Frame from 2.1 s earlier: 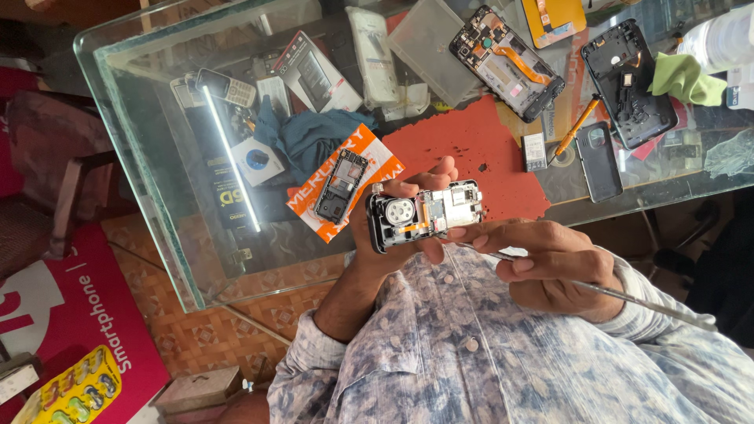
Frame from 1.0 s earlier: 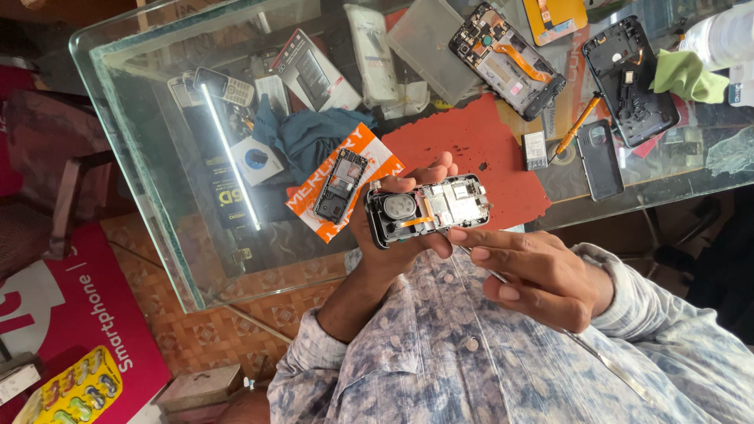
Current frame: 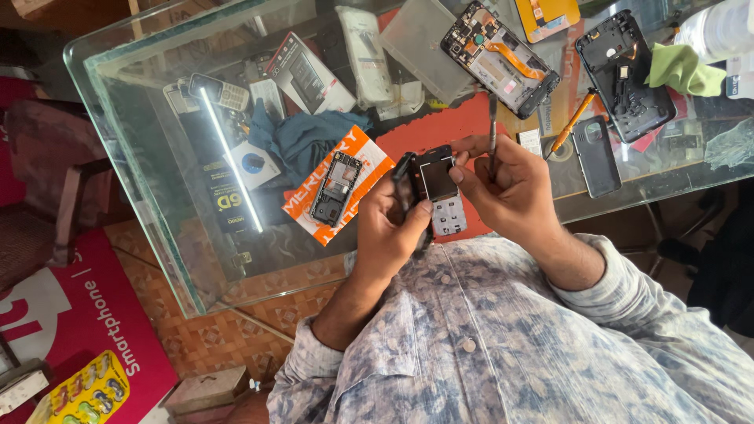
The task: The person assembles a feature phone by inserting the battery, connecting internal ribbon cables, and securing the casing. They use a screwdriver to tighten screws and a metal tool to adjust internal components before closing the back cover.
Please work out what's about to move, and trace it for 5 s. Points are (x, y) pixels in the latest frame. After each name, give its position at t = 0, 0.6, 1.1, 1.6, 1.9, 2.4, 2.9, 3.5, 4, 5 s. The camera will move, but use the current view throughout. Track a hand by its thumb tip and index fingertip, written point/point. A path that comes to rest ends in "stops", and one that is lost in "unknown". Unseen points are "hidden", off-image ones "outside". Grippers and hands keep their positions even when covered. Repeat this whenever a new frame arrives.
black feature phone front casing: (410, 200) (406, 200) (405, 200) (388, 196) (386, 196) (384, 198) (380, 198) (385, 196) (399, 202) (411, 203)
phone circuit board with screen: (442, 192) (443, 192) (442, 190) (430, 187) (423, 182) (423, 180) (418, 178) (425, 175) (438, 177) (442, 169)
metal tweezers: (492, 135) (476, 144) (475, 155) (424, 194) (430, 201) (571, 94) (637, 70) (664, 77) (653, 68) (665, 97)
left hand: (433, 200)/(435, 183) (443, 203)/(439, 176) (441, 201)/(438, 178) (433, 194)/(421, 169) (424, 189)/(409, 165) (424, 190)/(413, 169) (416, 185)/(408, 168) (416, 185)/(415, 167) (349, 172)/(406, 157) (424, 186)/(432, 166)
right hand: (455, 174)/(456, 147) (455, 169)/(462, 163) (456, 167)/(462, 159) (456, 183)/(445, 175) (452, 196)/(447, 186) (543, 110)/(540, 110) (617, 87)/(632, 89) (669, 114)/(669, 101) (647, 109)/(652, 98) (453, 175)/(454, 152)

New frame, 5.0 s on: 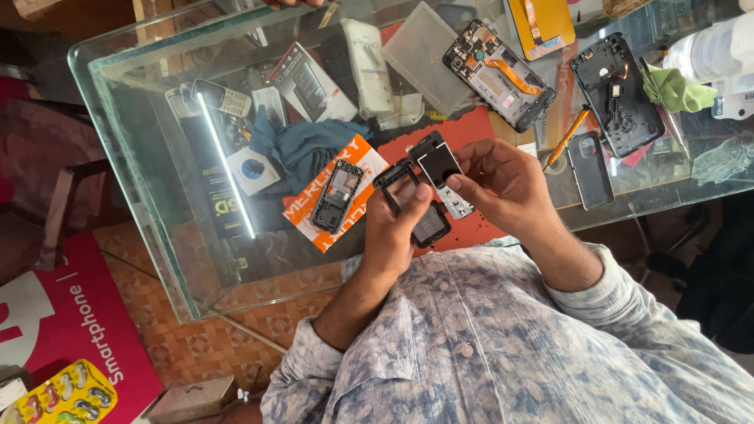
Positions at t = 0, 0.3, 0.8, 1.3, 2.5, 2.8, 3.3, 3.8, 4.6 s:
black feature phone front casing: (412, 206) (414, 200) (414, 182) (432, 211) (397, 193) (404, 191) (407, 191) (419, 186) (434, 209)
phone circuit board with screen: (443, 174) (450, 171) (432, 180) (434, 215) (402, 193) (407, 193) (411, 194) (422, 188) (436, 216)
left hand: (426, 190)/(433, 170) (355, 180)/(417, 150) (378, 169)/(431, 147) (392, 173)/(445, 177) (342, 175)/(400, 142) (348, 166)/(410, 141) (356, 166)/(405, 145) (423, 187)/(412, 138) (425, 211)/(428, 160)
right hand: (454, 180)/(456, 158) (454, 178)/(458, 162) (436, 215)/(431, 191) (445, 205)/(442, 175) (440, 220)/(434, 208) (445, 224)/(434, 215) (450, 229)/(433, 218) (462, 228)/(447, 214) (450, 206)/(452, 162)

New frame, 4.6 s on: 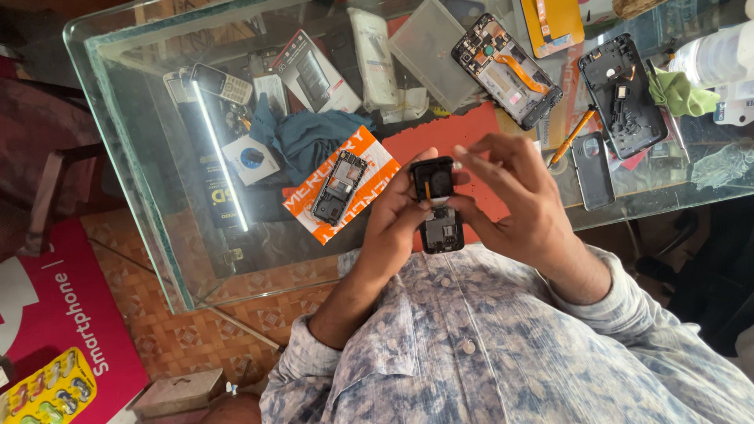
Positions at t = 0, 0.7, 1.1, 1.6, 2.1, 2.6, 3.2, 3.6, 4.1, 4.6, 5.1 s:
black feature phone front casing: (437, 205) (435, 210) (437, 217) (437, 214) (426, 213) (413, 205) (423, 209) (428, 211) (431, 210) (431, 210) (426, 207)
phone circuit board with screen: (439, 212) (438, 223) (437, 223) (437, 220) (426, 218) (414, 210) (424, 214) (427, 217) (430, 217) (430, 216) (425, 213)
left hand: (428, 206)/(433, 154) (417, 195)/(437, 160) (411, 192)/(449, 164) (413, 183)/(449, 159) (408, 183)/(434, 160) (396, 176)/(418, 154) (406, 180)/(431, 158) (412, 181)/(439, 157) (416, 181)/(440, 149) (413, 179)/(445, 159) (411, 176)/(439, 165)
right hand: (455, 201)/(461, 157) (454, 213)/(463, 206) (459, 197)/(455, 177) (456, 192)/(452, 173) (449, 188)/(446, 163) (446, 209)/(437, 199) (453, 191)/(449, 168) (447, 194)/(450, 173) (449, 194)/(460, 174) (448, 198)/(449, 173) (442, 196)/(438, 172)

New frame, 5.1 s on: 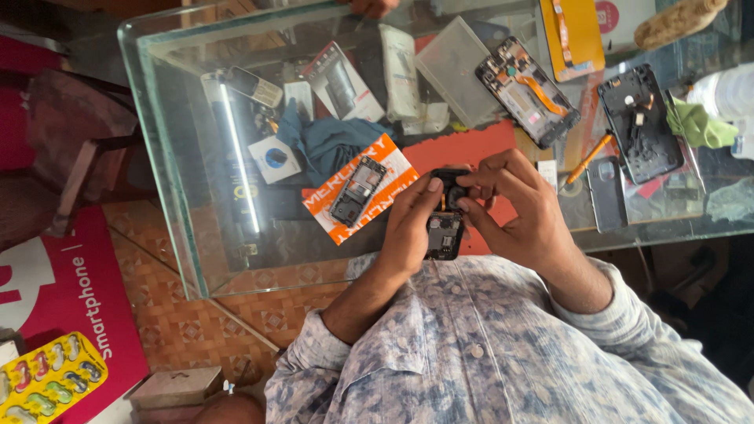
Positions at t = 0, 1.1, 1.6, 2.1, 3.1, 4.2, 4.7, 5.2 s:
black feature phone front casing: (447, 214) (449, 213) (440, 210) (450, 209) (456, 205) (464, 205) (471, 211) (471, 212)
phone circuit board with screen: (445, 220) (448, 219) (439, 216) (449, 216) (454, 212) (462, 214) (470, 221) (470, 222)
left hand: (435, 182)/(462, 174) (435, 183)/(465, 167) (427, 182)/(453, 182) (424, 180)/(464, 175) (433, 176)/(471, 156) (450, 181)/(479, 158) (460, 201)/(484, 162) (458, 206)/(476, 163)
right hand: (464, 205)/(464, 180) (467, 205)/(470, 177) (546, 251)/(527, 131) (500, 202)/(512, 140) (473, 200)/(482, 172) (482, 195)/(489, 174) (485, 208)/(499, 194) (484, 208)/(500, 193)

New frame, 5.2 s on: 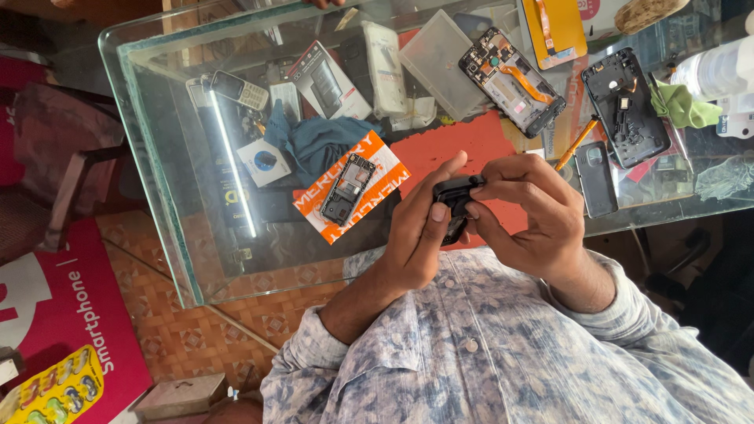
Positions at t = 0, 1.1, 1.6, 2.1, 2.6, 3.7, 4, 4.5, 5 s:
left hand: (440, 203)/(457, 159) (429, 190)/(456, 150) (434, 203)/(446, 157) (437, 203)/(444, 155) (439, 205)/(447, 156) (442, 200)/(458, 166) (444, 201)/(465, 174) stops
right hand: (468, 204)/(481, 189) (471, 212)/(478, 196) (474, 194)/(480, 170) (460, 211)/(477, 193) (464, 200)/(474, 175) (467, 196)/(479, 173) (471, 195)/(486, 161) (477, 196)/(482, 171) (471, 198)/(465, 172)

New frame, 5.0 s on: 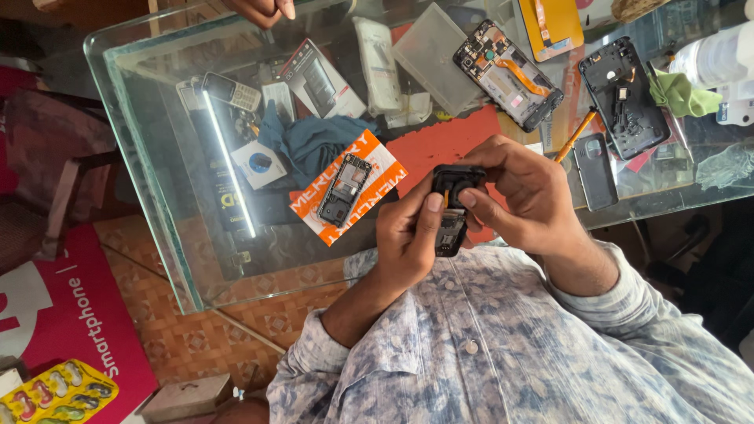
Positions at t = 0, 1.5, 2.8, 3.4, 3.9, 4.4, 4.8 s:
left hand: (436, 196)/(461, 173) (439, 200)/(445, 196) (459, 205)/(452, 170) (465, 205)/(460, 179) (465, 206)/(463, 181) (465, 210)/(460, 181) (466, 217)/(458, 178)
right hand: (465, 195)/(459, 169) (457, 205)/(454, 179) (471, 182)/(479, 168) (474, 180)/(481, 171) (475, 176)/(483, 165) (474, 180)/(482, 169) (477, 199)/(485, 178)

